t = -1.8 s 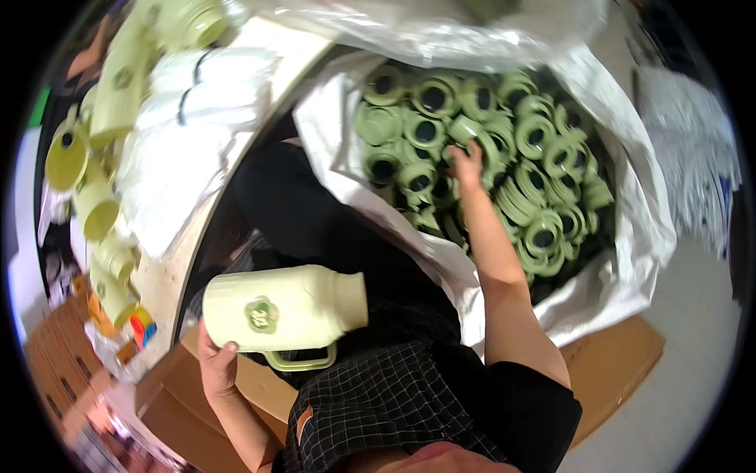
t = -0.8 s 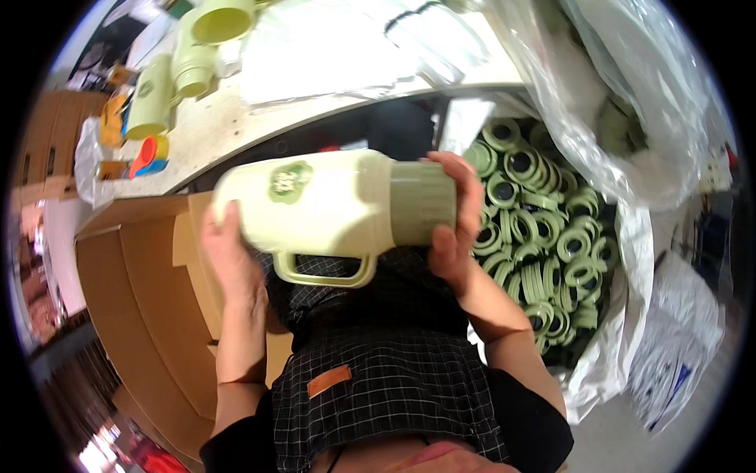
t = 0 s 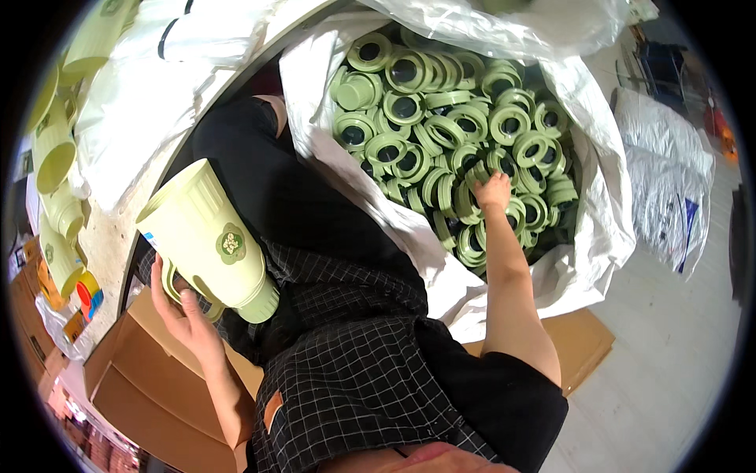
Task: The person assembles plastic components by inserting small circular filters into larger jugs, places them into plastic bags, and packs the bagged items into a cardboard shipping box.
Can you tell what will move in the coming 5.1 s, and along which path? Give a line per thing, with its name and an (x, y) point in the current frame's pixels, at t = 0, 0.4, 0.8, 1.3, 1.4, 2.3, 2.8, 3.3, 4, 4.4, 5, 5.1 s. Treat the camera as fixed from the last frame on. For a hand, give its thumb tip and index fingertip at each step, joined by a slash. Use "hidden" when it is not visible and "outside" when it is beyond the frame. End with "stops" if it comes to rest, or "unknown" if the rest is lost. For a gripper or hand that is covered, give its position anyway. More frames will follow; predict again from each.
light green plastic jug: (207, 239) (225, 241) (252, 263) (232, 290) (232, 281) (228, 265) (218, 240) (219, 241) (216, 243) (196, 258) (249, 422) (291, 420)
green cup-shaped cap: (257, 303) (211, 338) (188, 385) (181, 367) (179, 362) (171, 334) hidden hidden hidden (165, 358) (255, 467) (285, 452)
green circular ring insert: (484, 181) (479, 184) (254, 178) (264, 200) (263, 191) (283, 192) (264, 190) (256, 192) (237, 186) (199, 193) hidden hidden
small clear plastic bag: hidden hidden hidden hidden hidden hidden hidden (132, 131) (152, 131) (157, 224) (245, 419) (288, 417)
left hand: (182, 285)/(152, 263) (185, 292)/(181, 270) (218, 301)/(212, 269) (216, 301)/(210, 274) (224, 301)/(214, 277) (101, 93)/(91, 75) (131, 127)/(130, 130) (143, 91)/(146, 100) (138, 145)/(147, 151) (166, 262)/(141, 242) (248, 420)/(237, 407) (281, 409)/(276, 400)
right hand: (479, 183)/(495, 173) (471, 189)/(488, 180) (275, 234)/(237, 190) (267, 289)/(241, 243) (259, 273)/(245, 229) (211, 187)/(203, 174) (179, 185)/(195, 185) (180, 183)/(193, 185) (202, 119)/(203, 103) (251, 227)/(257, 226) (252, 356)/(225, 349) (246, 333)/(223, 326)

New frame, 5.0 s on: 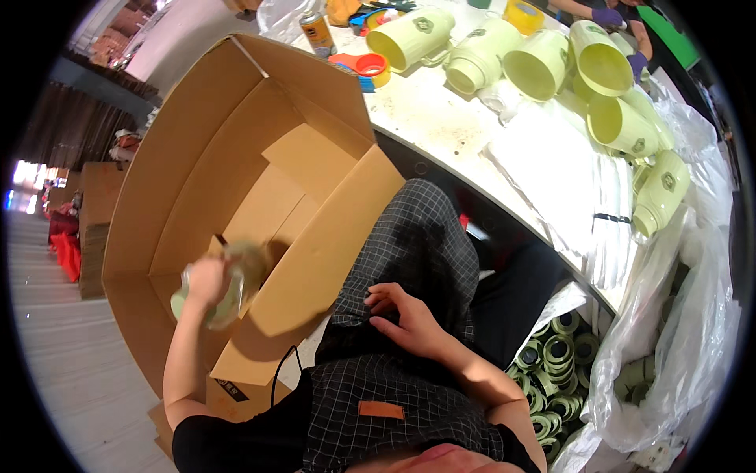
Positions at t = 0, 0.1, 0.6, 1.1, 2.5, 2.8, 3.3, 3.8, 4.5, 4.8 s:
light green plastic jug: (227, 281) (223, 318) (230, 319) stops
green cup-shaped cap: (182, 304) (190, 322) hidden hidden hidden hidden hidden hidden hidden hidden
small clear plastic bag: (233, 279) (228, 316) stops
light green plastic jug: (482, 53) (482, 53) (482, 53) (439, 252) (630, 259) (626, 270) (566, 225) (485, 217) (468, 267) (478, 272)
green cup-shaped cap: hidden hidden hidden hidden hidden (634, 347) (613, 336) (535, 319) (445, 341) (456, 348)
large clear plastic sack of caps: (656, 343) (656, 343) (656, 343) (656, 343) (656, 357) (635, 361) (653, 347) stops
left hand: (223, 275)/(235, 259) (229, 304)/(237, 295) (244, 285)/(240, 259) (385, 200)/(390, 185) (636, 257)/(634, 248) (634, 267)/(632, 259) (576, 203)/(579, 196) (461, 176)/(466, 169) (514, 263)/(504, 240) (515, 285)/(535, 225)
right hand: (374, 322)/(372, 290) (396, 313)/(395, 285) (458, 74)/(464, 96) (488, 307)/(458, 304) (670, 341)/(667, 329) (674, 371)/(679, 375) (603, 326)/(614, 339) (551, 332)/(537, 302) (469, 419)/(484, 422) (478, 412)/(486, 416)

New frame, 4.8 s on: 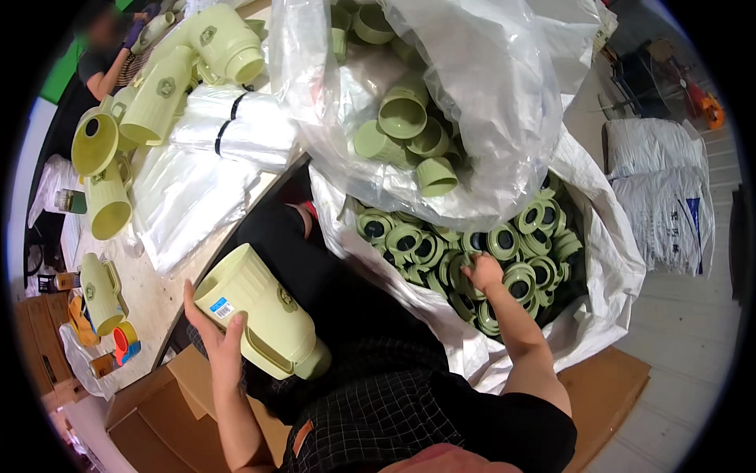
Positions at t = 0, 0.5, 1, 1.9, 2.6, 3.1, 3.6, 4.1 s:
light green plastic jug: (257, 310) (297, 312) (271, 347) (296, 331) (286, 317) (303, 313) (289, 316) (282, 319)
green cup-shaped cap: (313, 359) hidden hidden (257, 381) hidden hidden hidden hidden
green circular ring insert: (465, 274) (272, 212) (286, 296) (321, 282) (305, 287) (333, 260) (314, 263) (306, 284)
light green plastic jug: hidden hidden hidden hidden (244, 184) (327, 179) (331, 173) (338, 190)
left hand: (237, 313)/(189, 283) (268, 364)/(257, 337) (267, 367)/(258, 342) (303, 373)/(270, 358) (200, 184)/(150, 168) (319, 205)/(306, 191) (301, 174)/(301, 158) (293, 184)/(299, 167)
right hand: (463, 268)/(472, 256) (287, 245)/(270, 205) (305, 358)/(273, 318) (210, 205)/(242, 259) (245, 258)/(251, 264) (279, 237)/(283, 243) (260, 237)/(260, 242) (256, 250)/(253, 253)

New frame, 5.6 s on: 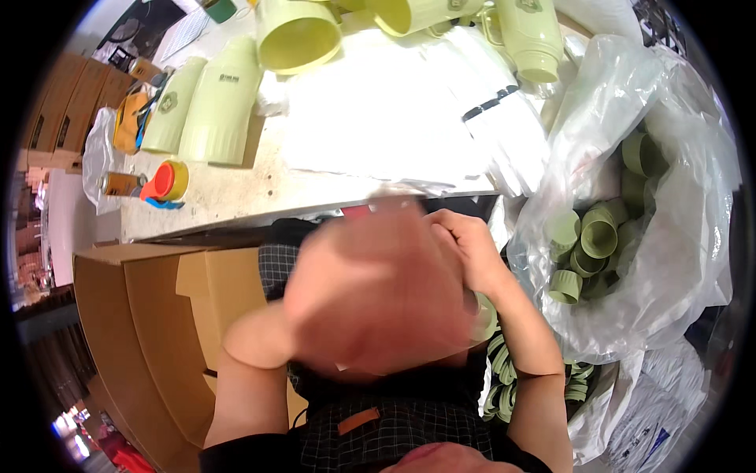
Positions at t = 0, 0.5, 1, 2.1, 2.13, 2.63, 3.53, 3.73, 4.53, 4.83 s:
light green plastic jug: hidden (411, 307) (407, 307) (193, 361) (185, 367) (243, 419) hidden hidden hidden hidden
green cup-shaped cap: hidden hidden hidden outside outside (230, 446) hidden hidden hidden hidden
green circular ring insert: (484, 317) (442, 291) (433, 273) (166, 291) (159, 298) hidden hidden hidden hidden hidden
small clear plastic bag: hidden (397, 129) (449, 215) (153, 433) (151, 436) (235, 415) hidden hidden hidden hidden
light green plastic jug: (222, 104) (222, 104) (222, 104) (222, 104) (222, 104) (222, 104) (225, 192) (316, 203) (295, 254) (376, 302)
green cup-shaped cap: (599, 234) (599, 234) (599, 234) (599, 234) (599, 234) (599, 234) (599, 234) (602, 237) (427, 342) (400, 390)
left hand: (438, 228)/(432, 215) (406, 99)/(406, 108) (398, 189)/(404, 202) (204, 382)/(186, 368) (192, 388)/(176, 374) (258, 420)/(260, 409) (197, 267)/(198, 254) (228, 258)/(237, 244) (239, 323)/(231, 290) (399, 345)/(391, 269)
right hand: (435, 229)/(424, 226) (428, 218)/(423, 213) (456, 212)/(456, 199) (316, 408)/(274, 371) (313, 417)/(269, 386) (352, 338)/(337, 323) (539, 229)/(564, 212) (578, 228)/(599, 222) (439, 329)/(433, 306) (491, 298)/(494, 283)

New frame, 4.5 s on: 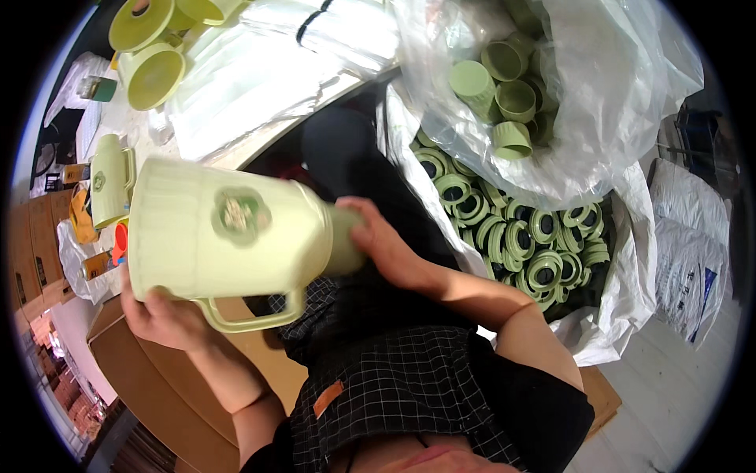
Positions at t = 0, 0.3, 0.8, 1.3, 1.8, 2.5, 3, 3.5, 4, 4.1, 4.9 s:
light green plastic jug: (230, 231) (315, 237) (331, 229) (333, 251) (331, 263) (310, 240) (312, 220) (312, 220) (308, 229) (273, 244) (274, 420)
green cup-shaped cap: (343, 240) (316, 288) (292, 289) hidden hidden (221, 277) hidden hidden hidden hidden (268, 448)
green circular ring insert: hidden hidden (455, 196) (324, 221) (332, 234) (329, 186) (321, 176) (321, 176) (306, 189) (257, 195) hidden
small clear plastic bag: hidden hidden hidden hidden hidden hidden (228, 88) (263, 103) (305, 190) (259, 223) (271, 414)
left hand: (158, 281)/(156, 265) (309, 252)/(264, 186) (267, 266)/(271, 240) (289, 281)/(285, 256) (300, 292)/(281, 255) (254, 83)/(247, 73) (247, 61)/(256, 63) (246, 127)/(257, 137) (297, 300)/(259, 270) (294, 307)/(262, 287) (273, 413)/(268, 407)
right hand: (359, 225)/(345, 206) (449, 189)/(445, 173) (453, 200)/(462, 191) (366, 280)/(333, 223) (343, 255)/(326, 197) (352, 236)/(312, 169) (326, 102)/(320, 97) (338, 98)/(336, 90) (371, 275)/(360, 242) (362, 293)/(346, 252) (313, 297)/(281, 272)

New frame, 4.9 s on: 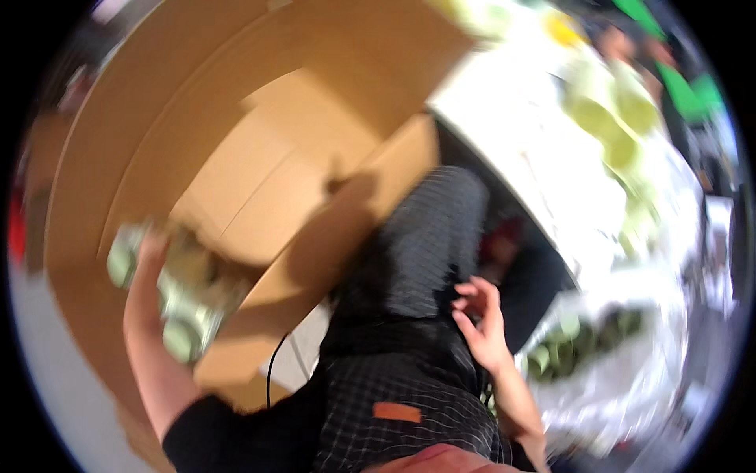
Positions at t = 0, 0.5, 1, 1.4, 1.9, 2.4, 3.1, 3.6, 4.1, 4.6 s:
light green plastic jug: (588, 92) (600, 102) (487, 119) (505, 225) (518, 274) (509, 246) (494, 282) (497, 307) (516, 314) (511, 313)
green cup-shaped cap: hidden hidden hidden (588, 331) (587, 322) (523, 345) (498, 331) (476, 319) (473, 311) hidden
green circular ring insert: hidden hidden hidden hidden hidden hidden (484, 306) (560, 313) (563, 316) (554, 319)
left hand: (164, 244)/(169, 233) (389, 209)/(418, 188) (480, 161)/(489, 150) (502, 210)/(503, 198) (483, 242)/(487, 236) (582, 229)/(571, 223) (514, 286)/(506, 256) (490, 295)/(512, 287) (494, 333)/(510, 308) (487, 324)/(508, 302)
right hand: (457, 310)/(473, 276) (613, 121)/(617, 119) (592, 322)/(600, 327) (583, 340)/(593, 344) (588, 333)/(605, 315) (514, 341)/(524, 324) (476, 311)/(485, 310) (540, 346)/(559, 313) (559, 338)/(560, 309) (594, 319)/(590, 290)

